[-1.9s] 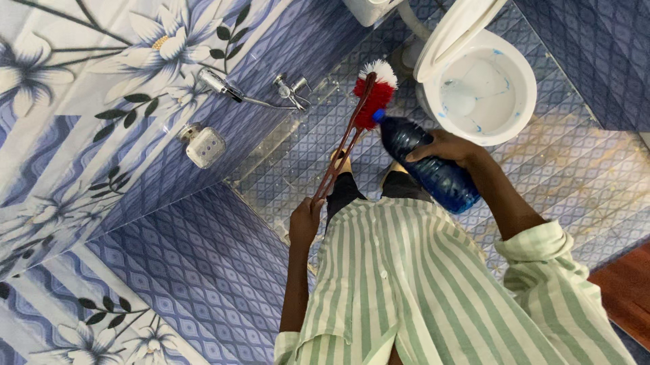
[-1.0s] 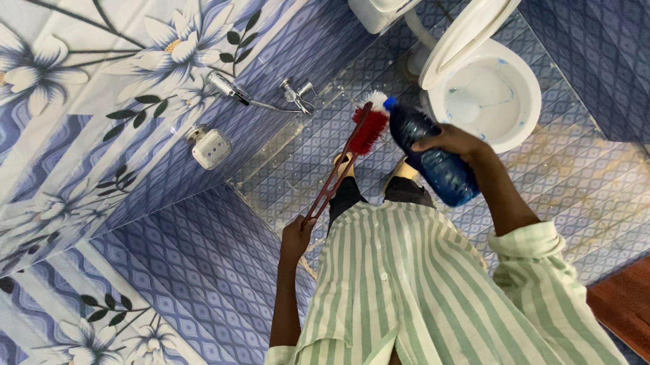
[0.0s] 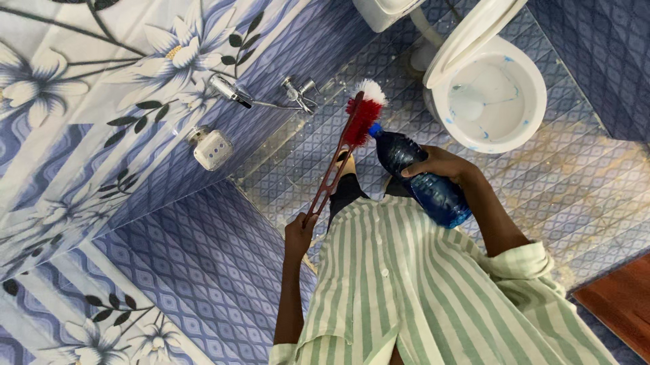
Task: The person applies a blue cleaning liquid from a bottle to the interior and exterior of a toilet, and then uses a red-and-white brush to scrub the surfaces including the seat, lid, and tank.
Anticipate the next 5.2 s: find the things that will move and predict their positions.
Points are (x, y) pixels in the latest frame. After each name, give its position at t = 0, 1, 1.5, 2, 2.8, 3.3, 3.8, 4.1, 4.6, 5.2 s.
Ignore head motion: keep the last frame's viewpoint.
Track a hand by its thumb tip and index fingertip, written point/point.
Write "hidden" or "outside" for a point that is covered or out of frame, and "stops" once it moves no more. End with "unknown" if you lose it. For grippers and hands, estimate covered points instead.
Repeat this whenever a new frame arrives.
red-and-white toilet brush: (342, 152) (327, 179) (323, 200) (325, 191) (358, 159) (380, 145) (403, 147) (422, 152) (455, 152) (493, 102)
blue cleaning liquid bottle: (421, 177) (363, 94) (345, 91) (393, 65) stops
chrome handheld bidet sprayer: (230, 90) (230, 90) (230, 90) (230, 90) (230, 90) (230, 90) (258, 99) (270, 94) (291, 93) (418, 70)
left hand: (315, 215)/(310, 223) (328, 219)/(330, 226) (328, 228)/(331, 235) (327, 218)/(329, 227) (341, 189)/(345, 196) (291, 128)/(284, 125) (269, 94)/(265, 95) (282, 86)/(277, 96) (299, 90)/(296, 94) (415, 80)/(398, 84)
right hand: (407, 175)/(406, 160) (385, 143)/(388, 136) (360, 117)/(371, 104) (364, 122)/(371, 109) (354, 173)/(354, 171) (373, 161)/(373, 158) (396, 162)/(396, 160) (411, 165)/(411, 163) (441, 163)/(442, 158) (476, 114)/(475, 110)

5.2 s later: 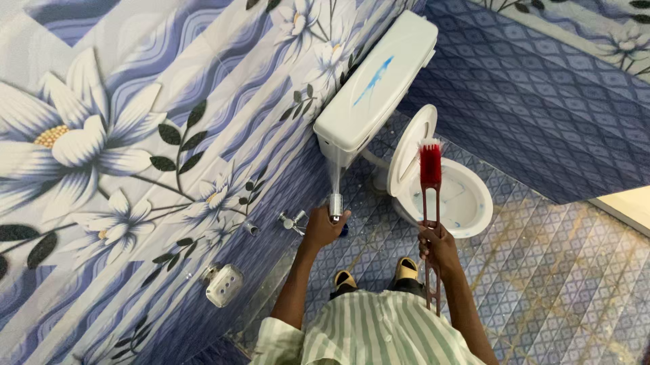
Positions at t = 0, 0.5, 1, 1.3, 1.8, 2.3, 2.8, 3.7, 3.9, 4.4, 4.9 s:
red-and-white toilet brush: (432, 213) (414, 192) (392, 182) (397, 176) (365, 130) (380, 104) (364, 130) (352, 142) (385, 96) (402, 96) (368, 129)
chrome handheld bidet sprayer: (335, 207) (318, 194) (298, 190) (294, 187) (305, 201) (319, 220) stops
left hand: (349, 212)/(336, 218) (331, 204)/(319, 208) (312, 202)/(300, 206) (310, 199)/(301, 202) (322, 206)/(314, 215) (336, 219)/(327, 232) stops
right hand: (421, 228)/(420, 224) (403, 207)/(403, 204) (381, 198)/(382, 193) (388, 189)/(385, 188) (376, 157)/(382, 139) (391, 129)/(398, 113) (389, 159)/(393, 133) (382, 173)/(383, 144) (402, 136)/(411, 109) (400, 138)/(410, 116) (384, 163)/(391, 143)

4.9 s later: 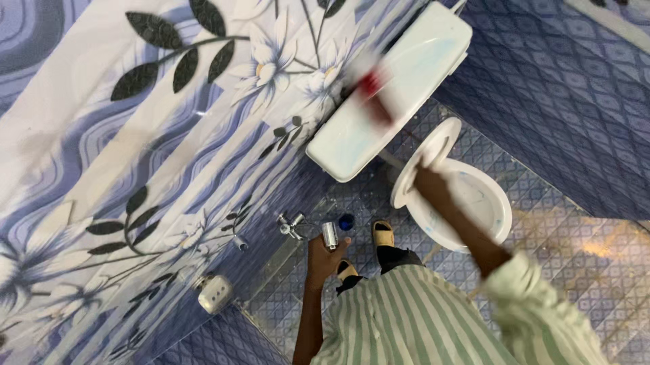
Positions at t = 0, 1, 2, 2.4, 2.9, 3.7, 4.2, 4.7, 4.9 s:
red-and-white toilet brush: (401, 137) (412, 128) (495, 65) (473, 95) (478, 89) (452, 117) (385, 194) (415, 176) (416, 177)
chrome handheld bidet sprayer: (329, 235) (326, 225) (332, 222) (331, 228) (330, 228) (326, 230) (322, 226) stops
right hand: (411, 181)/(424, 160) (442, 154)/(453, 137) (474, 118)/(493, 104) (456, 142)/(471, 130) (463, 139)/(476, 127) (444, 152)/(452, 140) (395, 220)/(406, 215) (407, 205)/(413, 197) (405, 205)/(416, 194)

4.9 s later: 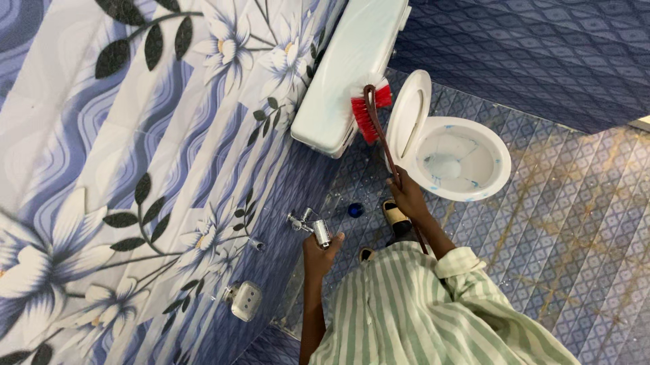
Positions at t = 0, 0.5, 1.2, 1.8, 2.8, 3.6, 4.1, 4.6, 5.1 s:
red-and-white toilet brush: (386, 152) (379, 167) (396, 120) (385, 135) (398, 109) (375, 168) (388, 169) (395, 160) (406, 150)
chrome handheld bidet sprayer: (321, 233) (324, 235) (318, 230) (314, 234) (321, 240) (317, 239) (315, 243) (314, 260) (316, 260)
left hand: (342, 235)/(332, 245) (345, 239)/(332, 249) (339, 237)/(327, 253) (335, 235)/(324, 250) (340, 246)/(327, 257) (337, 243)/(326, 254) (335, 249)/(323, 256) (333, 267)/(319, 274) (335, 265)/(323, 273)
right hand: (389, 181)/(395, 166) (370, 187)/(376, 178) (377, 150)/(391, 136) (370, 154)/(381, 144) (373, 130)/(376, 131) (356, 173)/(378, 165) (365, 193)/(385, 175) (375, 176)/(397, 161) (377, 169)/(405, 160)

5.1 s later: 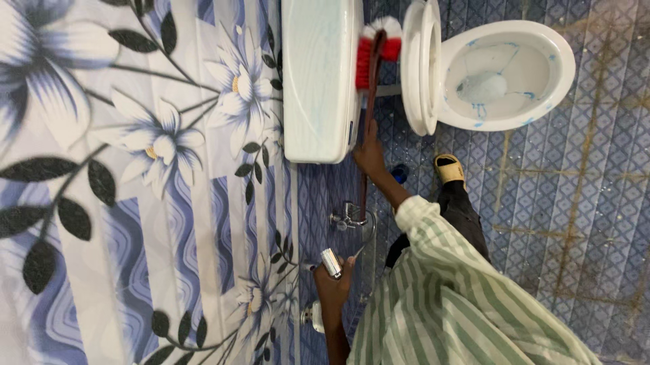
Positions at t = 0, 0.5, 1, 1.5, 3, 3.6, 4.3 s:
red-and-white toilet brush: (370, 106) (372, 150) (369, 142) (366, 173) (374, 159) (368, 119) (353, 131)
chrome handheld bidet sprayer: (331, 264) (335, 254) (332, 250) (332, 251) (325, 266) (331, 260) (322, 266)
left hand: (351, 259)/(344, 271) (357, 250)/(348, 264) (354, 246)/(345, 255) (353, 247)/(346, 256) (347, 264)/(340, 271) (351, 262)/(342, 274) (342, 258)/(337, 272)
right hand: (353, 142)/(375, 116) (361, 175)/(375, 146) (356, 177)/(372, 147) (356, 197)/(369, 171) (361, 191)/(374, 168) (360, 160)/(368, 135) (383, 156)/(389, 140)

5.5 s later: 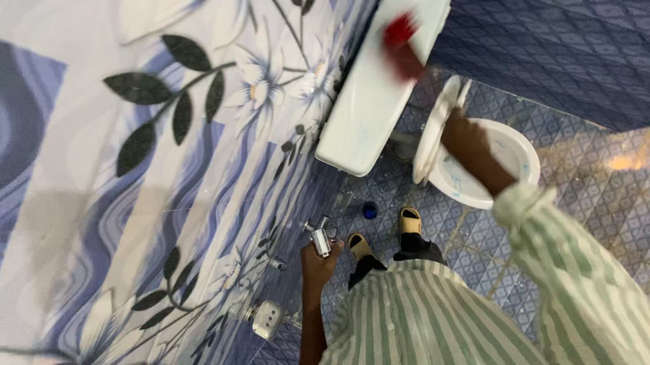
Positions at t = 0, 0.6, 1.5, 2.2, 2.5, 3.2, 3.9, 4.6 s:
red-and-white toilet brush: (432, 91) (395, 145) (402, 158) (425, 96) (408, 146) (397, 159) (536, 246) (538, 234)
chrome handheld bidet sprayer: (320, 242) (314, 246) (314, 245) (319, 245) (317, 248) (313, 258) (382, 288) (503, 270)
left hand: (341, 240)/(335, 246) (331, 241)/(324, 254) (333, 241)/(328, 253) (342, 246)/(329, 263) (339, 250)/(331, 263) (336, 259)/(327, 265) (402, 293)/(387, 300) (522, 272)/(507, 276)
right hand: (450, 128)/(456, 117) (429, 164)/(436, 153) (419, 179)/(426, 171) (399, 137)/(400, 150) (398, 161)/(396, 169) (383, 184)/(386, 195) (524, 268)/(532, 281) (533, 253)/(543, 257)

